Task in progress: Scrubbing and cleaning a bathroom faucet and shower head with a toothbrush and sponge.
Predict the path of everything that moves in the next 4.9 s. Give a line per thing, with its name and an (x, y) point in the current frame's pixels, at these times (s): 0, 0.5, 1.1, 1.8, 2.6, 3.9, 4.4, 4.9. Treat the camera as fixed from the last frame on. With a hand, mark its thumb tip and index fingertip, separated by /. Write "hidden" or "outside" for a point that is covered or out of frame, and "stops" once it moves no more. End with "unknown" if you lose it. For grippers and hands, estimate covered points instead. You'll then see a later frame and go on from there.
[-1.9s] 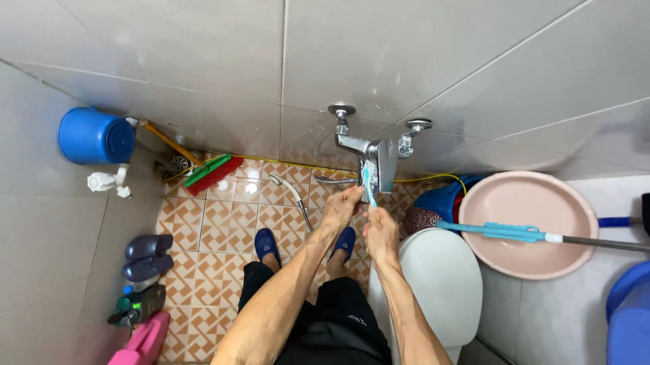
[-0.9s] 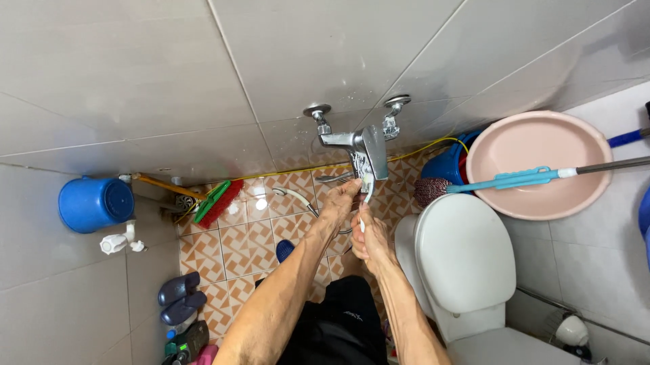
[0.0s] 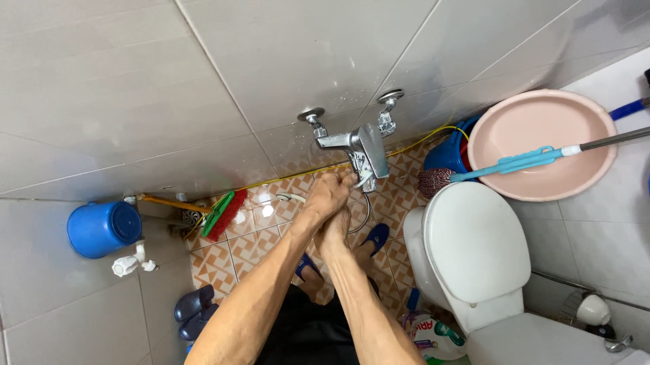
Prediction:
white and turquoise toothbrush: (365, 190) (376, 176) (377, 161) (360, 137) (365, 157) (369, 147) (369, 152) (356, 183)
chrome faucet lever: (373, 150) (373, 150) (373, 150) (356, 141) stops
left hand: (350, 175)/(350, 186) (365, 178)/(355, 169) (356, 170)/(343, 169) (333, 158)/(335, 161) (325, 150)/(331, 148) (327, 148)/(331, 141) stops
right hand: (343, 191)/(328, 189) (382, 177)/(383, 204) (382, 166)/(396, 175) (371, 152)/(382, 167) (368, 164)/(365, 185) (377, 148)/(383, 151) (378, 152)/(378, 158) (368, 190)/(369, 201)

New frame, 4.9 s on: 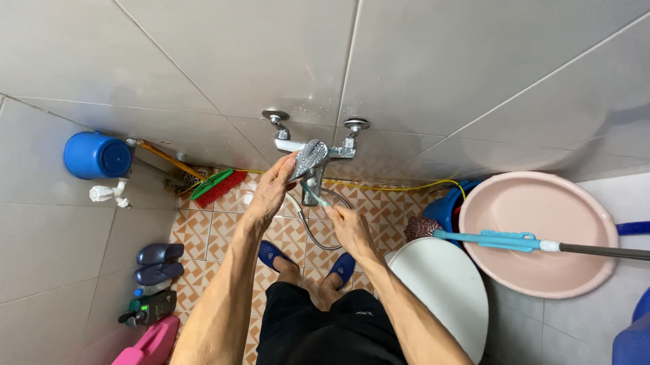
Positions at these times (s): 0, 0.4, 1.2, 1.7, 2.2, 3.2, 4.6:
white and turquoise toothbrush: (322, 202) (350, 201) (317, 222) (344, 172) (316, 197) (330, 153) (303, 152)
chrome faucet lever: (309, 159) (308, 157) (299, 161) (337, 159) stops
left hand: (289, 161)/(302, 153) (289, 158)/(297, 149) (282, 160)/(288, 150) (319, 213)/(301, 191) (301, 220)/(288, 200) (274, 237)/(270, 214) (301, 128)/(313, 142)
right hand: (330, 213)/(329, 224) (353, 212)/(347, 225) (319, 227)/(314, 248) (345, 178)/(344, 187) (322, 208)/(334, 210) (327, 164)/(322, 174) (310, 147)/(296, 153)

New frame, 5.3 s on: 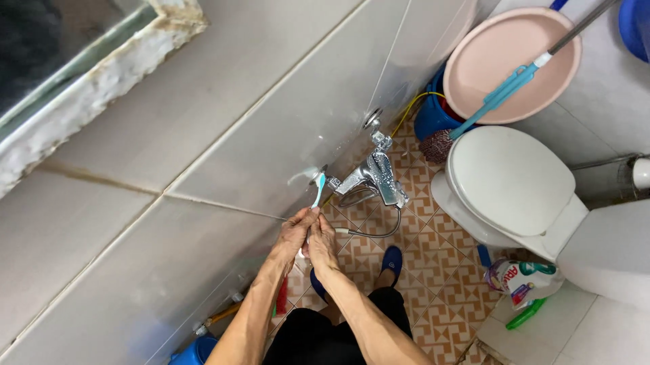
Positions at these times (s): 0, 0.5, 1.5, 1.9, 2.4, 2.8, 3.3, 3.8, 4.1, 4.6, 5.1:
white and turquoise toothbrush: (316, 202) (326, 208) (339, 218) (338, 202) (338, 193) (345, 206) (358, 232) (341, 229) (359, 209) (387, 218) (397, 222)
left hand: (313, 211)/(321, 214) (314, 208)/(321, 203) (321, 201)/(324, 191) (315, 194)/(321, 187) (320, 204)/(320, 189) (329, 200)/(334, 193) (335, 191)/(335, 196) (336, 190)/(329, 199) (335, 189)/(335, 196) (333, 194)/(351, 197) (369, 214)/(377, 214)
right hand: (315, 217)/(304, 214) (332, 203)/(328, 222) (342, 232)/(339, 237) (340, 212)/(336, 218) (337, 202)/(342, 222) (348, 220)/(349, 229) (360, 241)/(362, 244) (344, 222)/(331, 234) (362, 209)/(347, 224) (388, 233)/(386, 233) (396, 239)/(393, 241)

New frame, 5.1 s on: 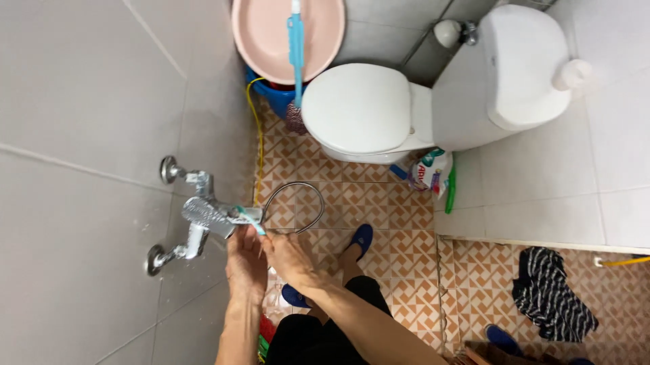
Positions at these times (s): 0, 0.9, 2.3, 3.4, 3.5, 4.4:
white and turquoise toothbrush: (256, 225) (356, 201) (551, 53) hidden hidden hidden
blue scrub brush with white bristles: (399, 172) (399, 172) (399, 172) (399, 172) (386, 173) (362, 219)
left hand: (231, 233)/(244, 224) (331, 186)/(330, 188) (468, 159)/(453, 159) (384, 185)/(374, 183) (378, 187)/(370, 184) (350, 221)/(350, 221)
right hand: (263, 240)/(266, 242) (361, 208)/(357, 200) (543, 79)/(548, 79) (385, 190)/(389, 177) (381, 183)/(390, 170) (365, 217)/(359, 208)

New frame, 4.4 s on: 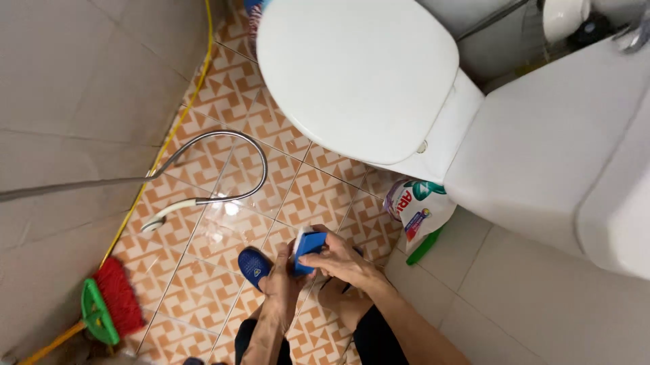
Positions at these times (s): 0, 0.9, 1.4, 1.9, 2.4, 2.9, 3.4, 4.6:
blue scrub brush with white bristles: (308, 250) (169, 235) (217, 332) outside (279, 352) (277, 347) (274, 350) (165, 279)
left hand: (287, 248)/(293, 243) outside outside outside outside outside outside outside
right hand: (305, 260)/(308, 237) outside outside outside outside outside outside outside

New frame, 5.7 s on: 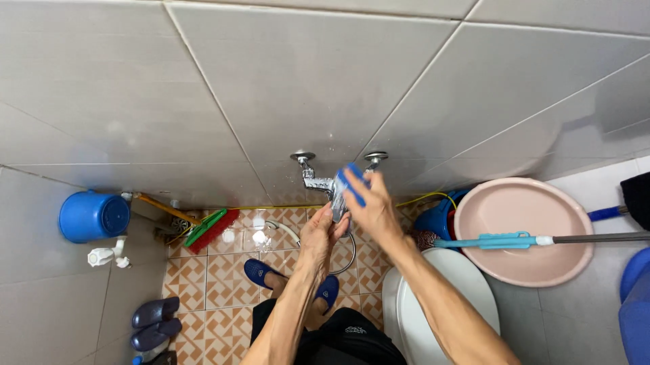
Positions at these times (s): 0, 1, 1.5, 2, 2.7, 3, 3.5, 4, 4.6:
blue scrub brush with white bristles: (353, 186) (320, 209) (366, 204) (362, 176) (372, 183) (360, 215) (367, 208) (358, 236) (364, 209)
chrome faucet lever: (339, 197) (347, 185) (354, 189) (357, 193) (359, 189) (360, 202) (362, 198) (362, 208) (361, 204)
left hand: (328, 209)/(338, 202) (293, 200)/(324, 197) (346, 181)/(347, 167) (352, 179)/(353, 169) (355, 185)/(354, 174) (358, 183)/(359, 174) (361, 208)/(358, 166) (354, 213)/(363, 172) (358, 213)/(362, 174)
right hand: (344, 197)/(343, 173) (318, 226)/(314, 202) (368, 197)/(376, 184) (367, 185)/(373, 171) (368, 191)/(381, 180) (356, 217)/(376, 203) (364, 220)/(375, 209) (358, 234)/(368, 222) (364, 221)/(373, 211)

